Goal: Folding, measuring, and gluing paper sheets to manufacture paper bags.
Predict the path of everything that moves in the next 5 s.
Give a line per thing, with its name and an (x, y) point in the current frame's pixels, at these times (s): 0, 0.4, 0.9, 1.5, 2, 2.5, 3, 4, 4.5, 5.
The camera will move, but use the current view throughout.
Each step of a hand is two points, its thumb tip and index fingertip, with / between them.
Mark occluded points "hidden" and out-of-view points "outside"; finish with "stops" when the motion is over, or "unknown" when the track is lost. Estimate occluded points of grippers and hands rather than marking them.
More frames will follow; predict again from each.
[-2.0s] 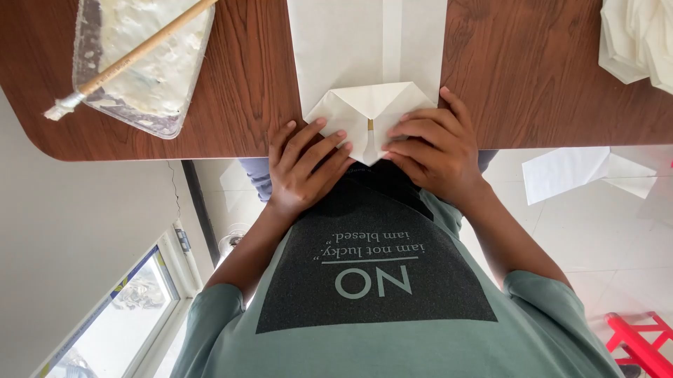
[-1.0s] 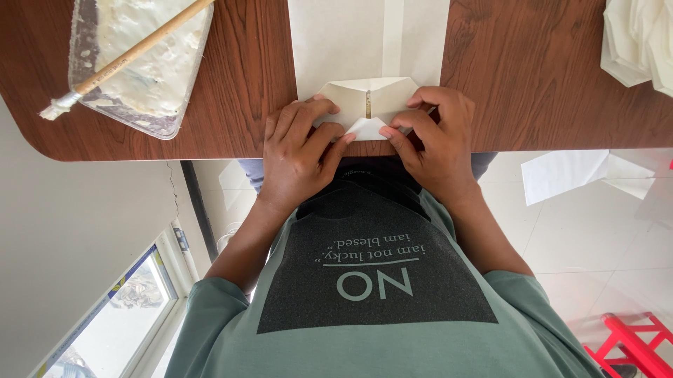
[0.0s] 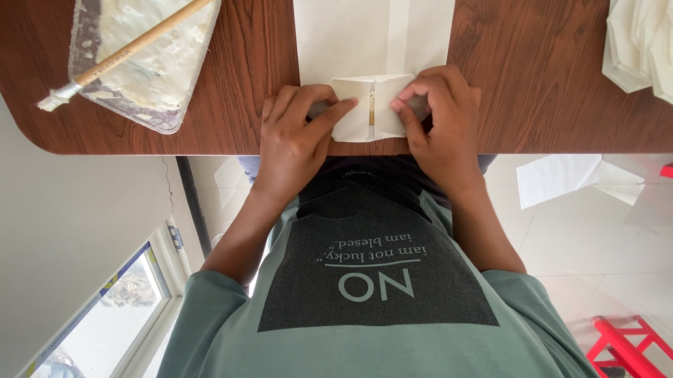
white paper bag: (373, 55) (375, 60) (375, 58) (382, 29) (368, 17) stops
wooden glue brush: (137, 43) (137, 43) (137, 43) (137, 43) (100, 51) outside (64, 98) (45, 88) outside outside
left hand: (328, 119)/(351, 103) (366, 142)/(360, 85) (367, 158)/(372, 53) (380, 99)/(358, 23) (203, 126)/(177, 110) (213, 149)/(110, 114) (261, 97)/(121, 81) (247, 95)/(127, 80) (251, 91)/(123, 79) (267, 94)/(124, 70)
right hand: (394, 101)/(403, 100) (376, 143)/(389, 79) (370, 161)/(383, 54) (389, 104)/(385, 9) outside outside (354, 110)/(326, 73) (263, 97)/(259, 68) outside outside

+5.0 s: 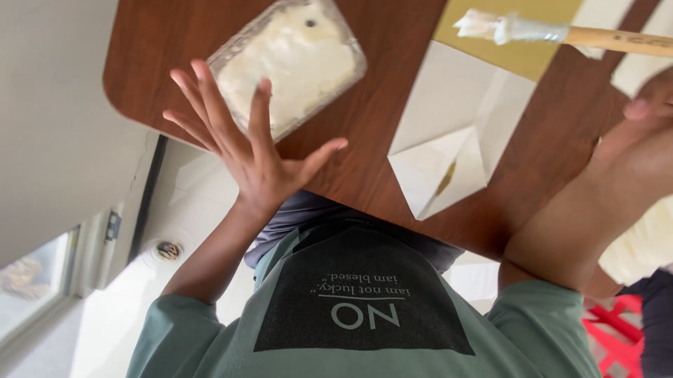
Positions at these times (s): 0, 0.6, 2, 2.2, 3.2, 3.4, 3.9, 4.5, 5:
white paper bag: (459, 124) (477, 118) (479, 120) (477, 121) (475, 122) (477, 122) (478, 122) (477, 122) (466, 126)
wooden glue brush: (636, 43) (661, 93) (538, 238) (583, 210) (585, 196) (532, 228) (603, 195) (533, 243) (560, 227)
left hand: (352, 136)/(266, 80) (440, 171)/(459, 119) (433, 175)/(476, 113) (432, 174)/(476, 112) (418, 173)/(473, 110) (425, 174)/(476, 110) (423, 177)/(476, 109) (423, 179)/(475, 109) (403, 167)/(452, 120)
right hand: outside/(669, 106) outside (509, 250)/(509, 222) (555, 216)/(543, 199) (564, 201)/(551, 182) (511, 245)/(512, 220) (568, 194)/(552, 176) (507, 253)/(504, 224) (538, 249)/(533, 220)

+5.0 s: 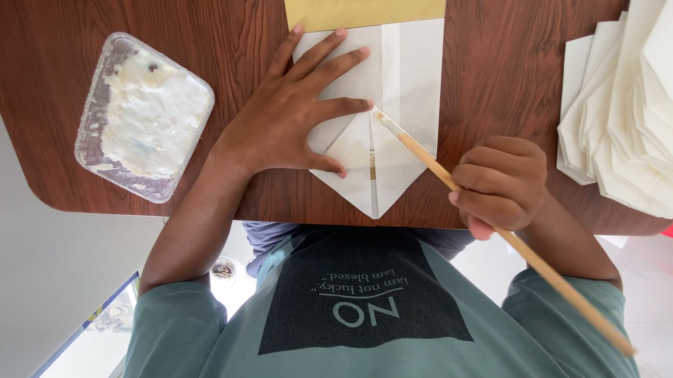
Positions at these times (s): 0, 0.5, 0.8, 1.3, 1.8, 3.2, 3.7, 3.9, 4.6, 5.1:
wooden glue brush: (476, 205) (517, 112) (507, 159) (497, 158) (487, 177) (520, 166) (527, 103) (519, 169) (509, 147) (504, 108)
left hand: (335, 171)/(362, 107) (348, 160)/(361, 107) (341, 166)/(363, 103) (337, 166)/(364, 101) (337, 165)/(364, 101) (340, 163)/(367, 103) (339, 163)/(368, 103) (338, 164)/(367, 103) (339, 165)/(366, 91) (340, 166)/(366, 89)
right hand: (464, 233)/(459, 198) (534, 107)/(508, 98) (495, 157)/(479, 145) (467, 159)/(462, 135) (453, 180)/(456, 153) (497, 172)/(477, 159) (540, 105)/(509, 85) (521, 185)/(498, 157) (500, 162)/(480, 135) (495, 107)/(480, 98)

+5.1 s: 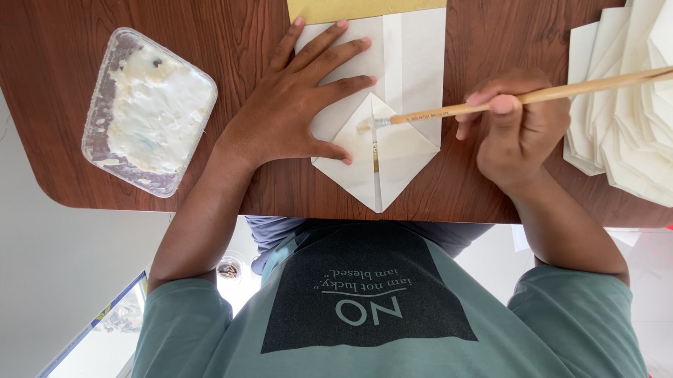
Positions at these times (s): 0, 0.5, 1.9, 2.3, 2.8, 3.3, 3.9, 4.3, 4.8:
white paper bag: (375, 105) (376, 105) (375, 105) (373, 103) (352, 97) (352, 97) (352, 97) (352, 97) (377, 106)
wooden glue brush: (510, 100) (499, 146) (517, 161) (532, 139) (419, 144) (226, 157) (182, 144) (162, 107) (162, 107)
left hand: (343, 161)/(368, 82) (342, 161)/(369, 80) (343, 164)/(368, 79) (352, 180)/(371, 54) (303, 149)/(316, 148) (109, 217)/(127, 204) (76, 194)/(102, 194) (216, 203)/(201, 185) (340, 137)/(336, 113)
right hand: (501, 99)/(485, 90) (460, 150)/(454, 133) (512, 175)/(491, 144) (564, 168)/(562, 131) (403, 162)/(409, 136) (287, 109)/(289, 101) (237, 98)/(230, 92) (319, 110)/(315, 83) (393, 139)/(400, 114)

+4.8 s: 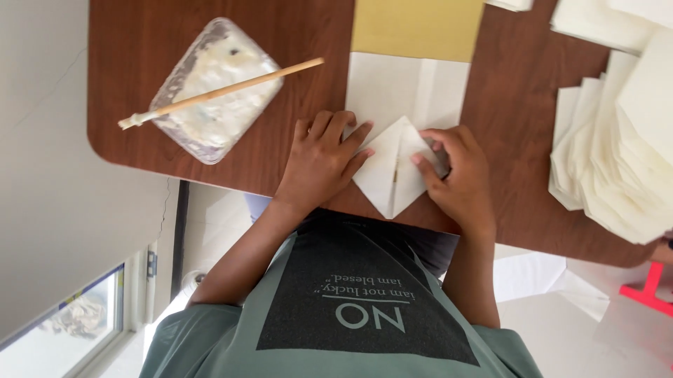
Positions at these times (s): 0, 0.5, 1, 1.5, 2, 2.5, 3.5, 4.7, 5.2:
left hand: (368, 146)/(367, 125) (368, 139)/(367, 139) (363, 141)/(362, 142) (360, 145)/(362, 144) (353, 150)/(363, 152) (356, 156)/(366, 159) (356, 160)/(373, 166) (362, 164)/(375, 171) (361, 165)/(374, 172)
right hand: (412, 154)/(421, 134) (419, 144)/(419, 141) (426, 152)/(427, 148) (422, 149)/(421, 141) (400, 160)/(395, 156) (390, 175)/(392, 182) (399, 181)/(394, 182) (400, 183)/(399, 188) (401, 184)/(400, 184)

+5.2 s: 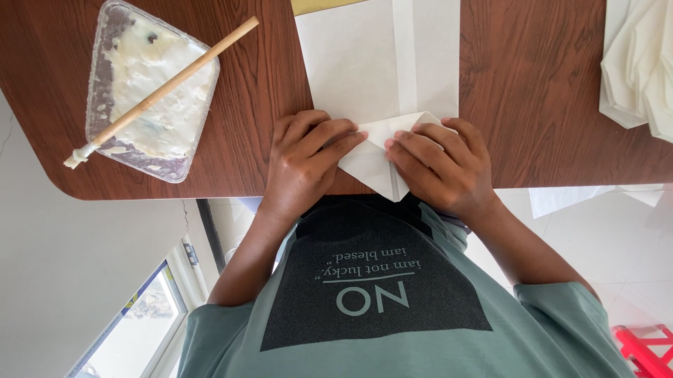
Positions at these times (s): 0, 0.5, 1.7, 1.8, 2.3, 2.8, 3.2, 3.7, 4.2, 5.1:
white paper bag: (384, 88) (385, 92) (387, 99) (387, 105) (376, 110) (374, 112) (370, 112) (369, 119) (373, 136) (364, 76)
left hand: (344, 135)/(361, 140) (346, 138)/(363, 143) (357, 177)/(375, 154) (361, 175)/(373, 156) (361, 206)/(354, 176) (361, 182)/(353, 172) (352, 179)/(365, 166) (331, 173)/(347, 152) (361, 201)/(334, 154) (350, 113)/(285, 55)
right hand: (397, 147)/(395, 147) (406, 158)/(394, 152) (389, 188)/(386, 159) (386, 192)/(389, 162) (395, 193)/(399, 194) (393, 169)/(400, 171) (382, 159)/(400, 154) (395, 152)/(411, 156) (401, 187)/(424, 165) (411, 111)/(454, 70)

